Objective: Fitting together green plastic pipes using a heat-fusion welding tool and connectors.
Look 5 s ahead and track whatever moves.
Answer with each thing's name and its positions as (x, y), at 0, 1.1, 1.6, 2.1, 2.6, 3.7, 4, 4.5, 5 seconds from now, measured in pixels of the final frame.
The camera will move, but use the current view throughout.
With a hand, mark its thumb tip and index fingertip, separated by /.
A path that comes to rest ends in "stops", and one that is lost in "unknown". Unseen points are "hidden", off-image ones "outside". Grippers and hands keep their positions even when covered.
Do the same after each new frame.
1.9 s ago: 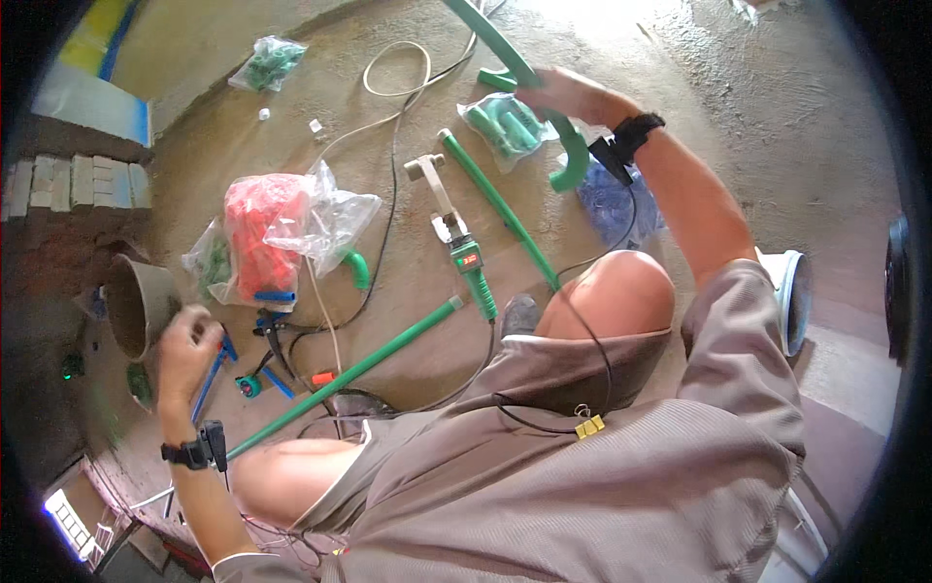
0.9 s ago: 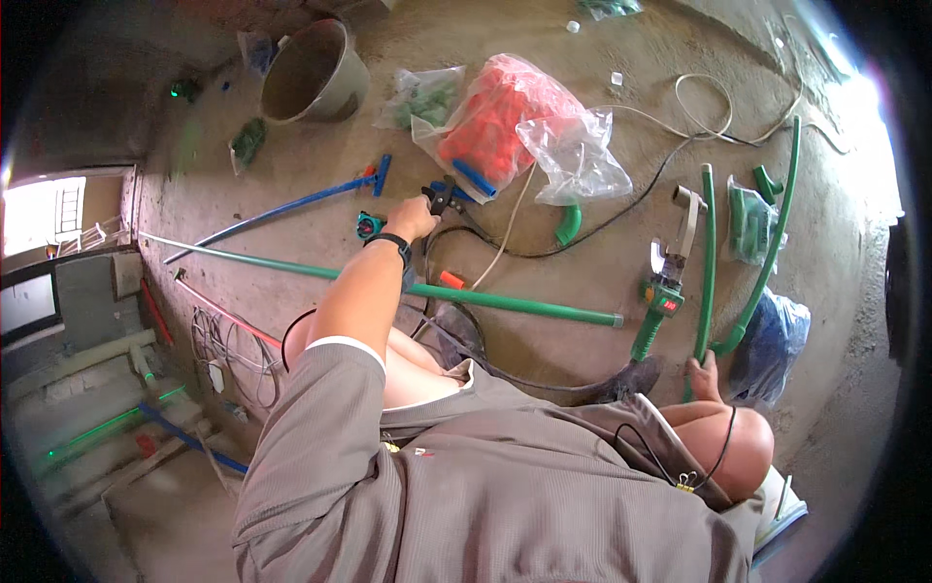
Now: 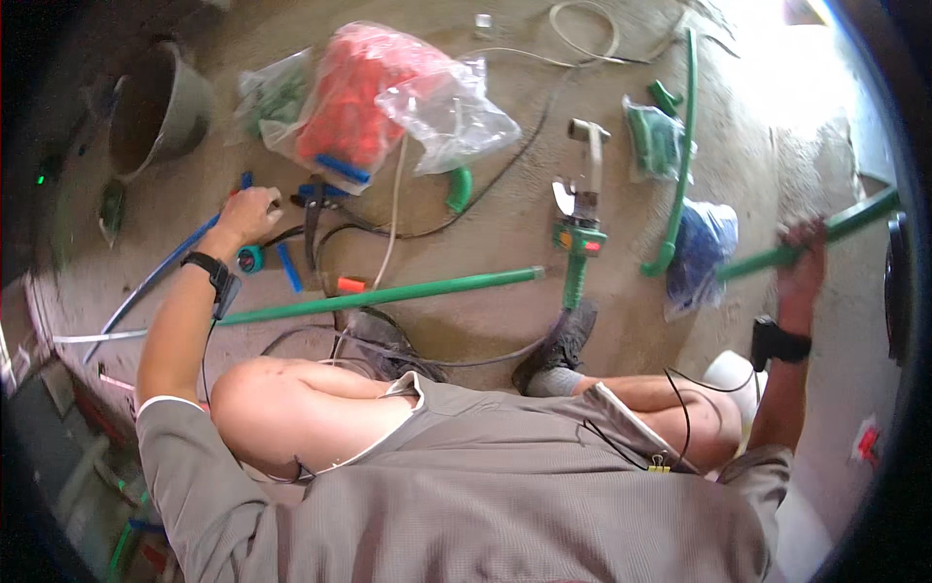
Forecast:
straight green pipe: (830, 233) outside (57, 337) hidden outside (384, 148) (385, 156) (410, 197) (393, 252)
green curved elbow fitting: (460, 188) (640, 229) (410, 415) hidden (564, 26) (615, 157) (619, 158) (640, 189) (649, 230)
green heat-fusion welding tool: (581, 227) (581, 227) (581, 227) (581, 227) (581, 227) (581, 227) (581, 227) (600, 253) (608, 282)
left hand: (279, 213)/(274, 202) (622, 199)/(661, 89) (384, 315)/(434, 137) unknown
right hand: (816, 218)/(809, 227) (600, 143)/(612, 140) (483, 230)/(480, 198) outside (548, 31)/outside (602, 136)/(596, 151) (609, 144)/(601, 154) (628, 183)/(617, 180) (638, 232)/(625, 217)

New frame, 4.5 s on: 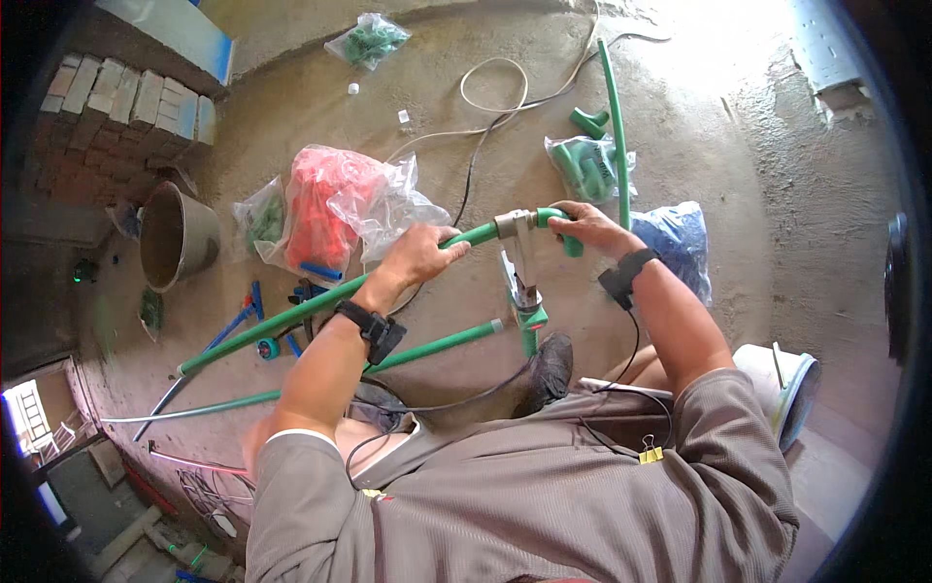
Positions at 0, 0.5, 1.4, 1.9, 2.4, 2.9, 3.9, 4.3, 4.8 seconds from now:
straight green pipe: (347, 290) (335, 331) (359, 367) (356, 370) (358, 371) (362, 369) (366, 367) (365, 380) (374, 369)
green curved elbow fitting: (562, 224) (565, 261) (586, 287) (582, 292) (583, 293) (581, 297) (580, 301) (590, 303) (586, 322)
green heat-fusion welding tool: (526, 296) (520, 322) (520, 345) (512, 348) (507, 345) (507, 343) (511, 344) (512, 349) (525, 347)
left hand: (467, 248)/(459, 236) (455, 305)/(448, 288) (467, 341)/(459, 316) (463, 346)/(458, 324) (466, 349)/(462, 323) (467, 348)/(463, 323) (471, 351)/(470, 326) (469, 360)/(457, 350) (465, 367)/(427, 360)
right hand: (547, 223)/(543, 223) (551, 268)/(546, 257) (572, 292)/(563, 283) (567, 295)/(560, 290) (564, 297)/(566, 297) (564, 297)/(565, 301) (565, 314)/(564, 294) (576, 326)/(574, 307) (574, 339)/(575, 330)

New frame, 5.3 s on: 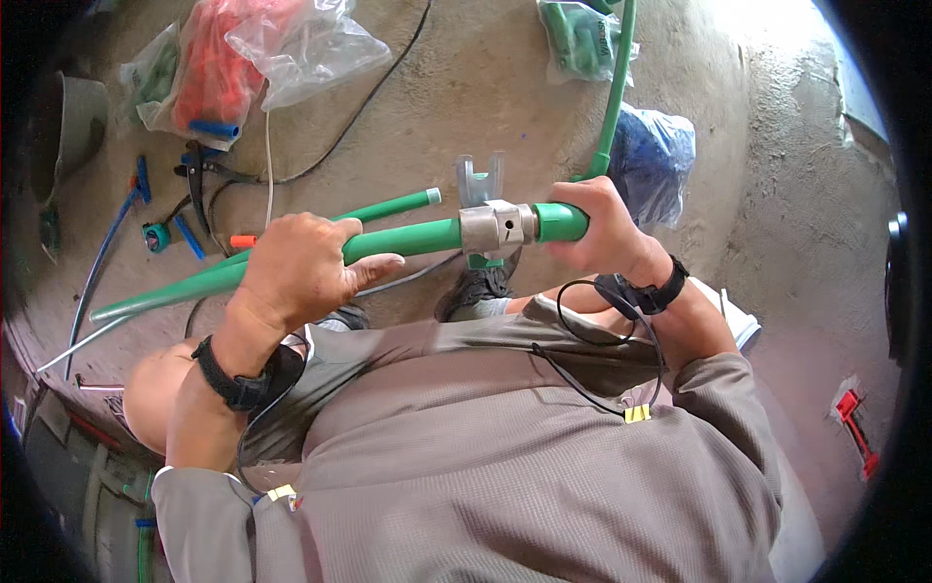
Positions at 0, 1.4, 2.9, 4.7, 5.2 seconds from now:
straight green pipe: (269, 268) (258, 262) (278, 255) (240, 278) (249, 254)
green curved elbow fitting: (569, 223) (573, 215) (549, 212) (555, 174) (539, 168)
green heat-fusion welding tool: (489, 248) (489, 245) (493, 240) (484, 230) (499, 220)
left hand: (403, 267)/(343, 252) (409, 258)/(351, 242) (400, 253)/(341, 241) (414, 228)/(362, 222) (397, 218)/(342, 220)
right hand: (550, 239)/(554, 223) (551, 233)/(551, 218) (543, 232)/(538, 213) (545, 189)/(553, 173) (534, 186)/(539, 172)

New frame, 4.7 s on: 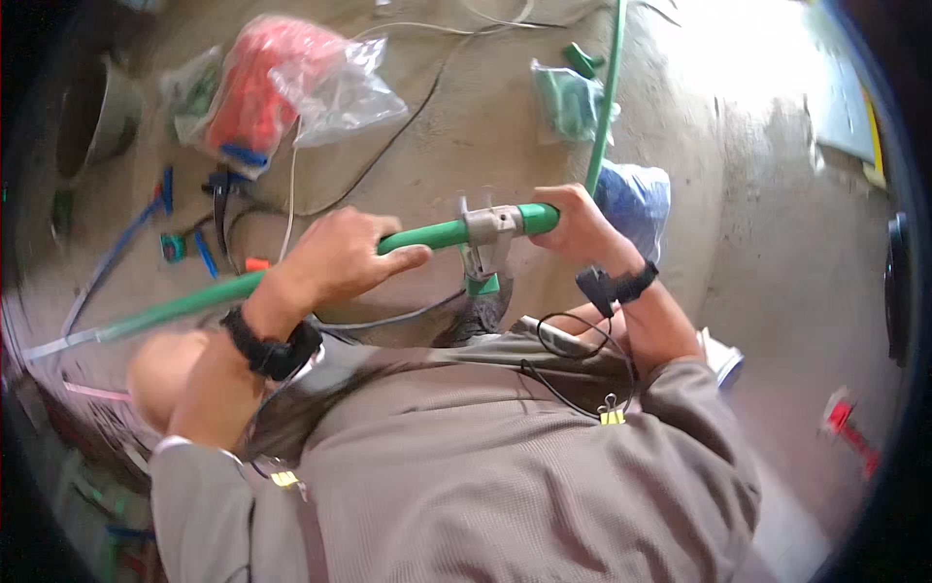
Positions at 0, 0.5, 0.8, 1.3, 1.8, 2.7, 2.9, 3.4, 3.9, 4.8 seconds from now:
straight green pipe: (269, 280) (282, 260) (278, 259) (279, 259) (277, 259) (275, 257) (279, 254) (281, 253) (288, 254) (284, 268)
left hand: (427, 253)/(381, 249) (413, 246)/(362, 247) (416, 246)/(361, 245) (420, 242)/(368, 242) (424, 244)/(367, 246) (426, 245)/(369, 244) (424, 246)/(369, 244) (417, 245)/(367, 241) (424, 246)/(366, 241) (452, 259)/(408, 252)

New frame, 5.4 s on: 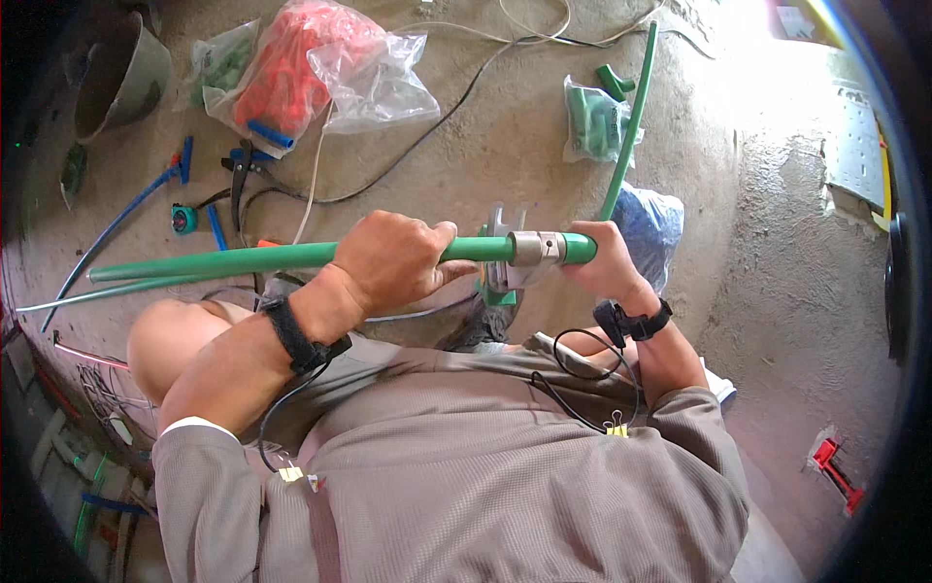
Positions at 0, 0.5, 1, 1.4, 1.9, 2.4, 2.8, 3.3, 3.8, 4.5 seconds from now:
straight green pipe: (306, 255) (311, 256) (312, 240) (324, 169) (313, 123) (319, 99) (318, 100) (333, 89) (320, 80) (127, 345)
green curved elbow fitting: (581, 248) (569, 238) (573, 226) (587, 202) (520, 260) (456, 252) (455, 228) (462, 247) (461, 228) (511, 262)
green heat-fusion welding tool: (511, 278) (506, 274) (507, 267) (514, 248) (507, 215) (504, 207) stops
left hand: (468, 270)/(426, 249) (456, 260)/(417, 237) (456, 241)/(416, 224) (496, 190)/(454, 175) (485, 125)/(442, 126) (482, 107)/(436, 110) (478, 114)/(440, 108) (466, 112)/(437, 92) (452, 96)/(411, 96) (296, 356)/(244, 324)
right hand: (562, 262)/(566, 251) (551, 258)/(559, 236) (555, 244)/(554, 237) (564, 216)/(566, 201) (517, 269)/(522, 248) (449, 261)/(456, 242) (445, 232)/(457, 221) (456, 255)/(465, 237) (453, 238)/(465, 224) (505, 296)/(469, 246)

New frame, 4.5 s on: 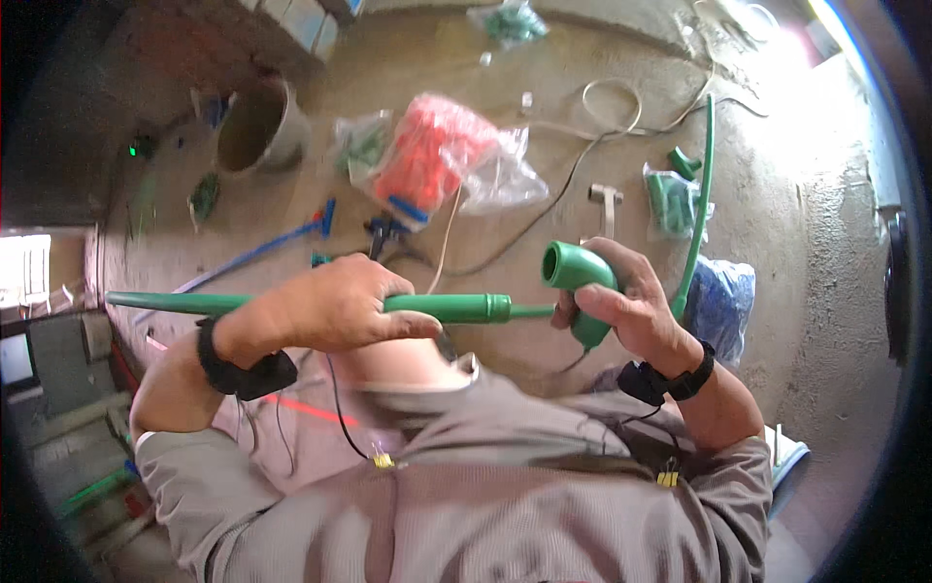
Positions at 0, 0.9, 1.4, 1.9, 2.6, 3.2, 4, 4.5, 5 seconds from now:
straight green pipe: (299, 306) (383, 346) (379, 353) (375, 370) (371, 377) (371, 366) (523, 384) (513, 387) (538, 339)
green curved elbow fitting: (587, 277) (581, 336) (581, 343) (574, 398) (560, 402) (566, 383) (674, 416) (671, 418) (710, 385)
left hand: (439, 335)/(395, 322) (487, 357)/(448, 355) (486, 371)/(442, 359) (478, 420)/(446, 385) (469, 423)/(433, 389) (480, 407)/(452, 369) (467, 396)/(423, 363) (465, 398)/(424, 367) (465, 322)/(429, 291)
right hand: (582, 290)/(562, 274) (582, 347)/(556, 333) (573, 359)/(560, 342) (558, 421)/(558, 379) (543, 425)/(540, 386) (548, 406)/(545, 370) (664, 393)/(645, 417) (665, 406)/(639, 418) (691, 409)/(692, 365)

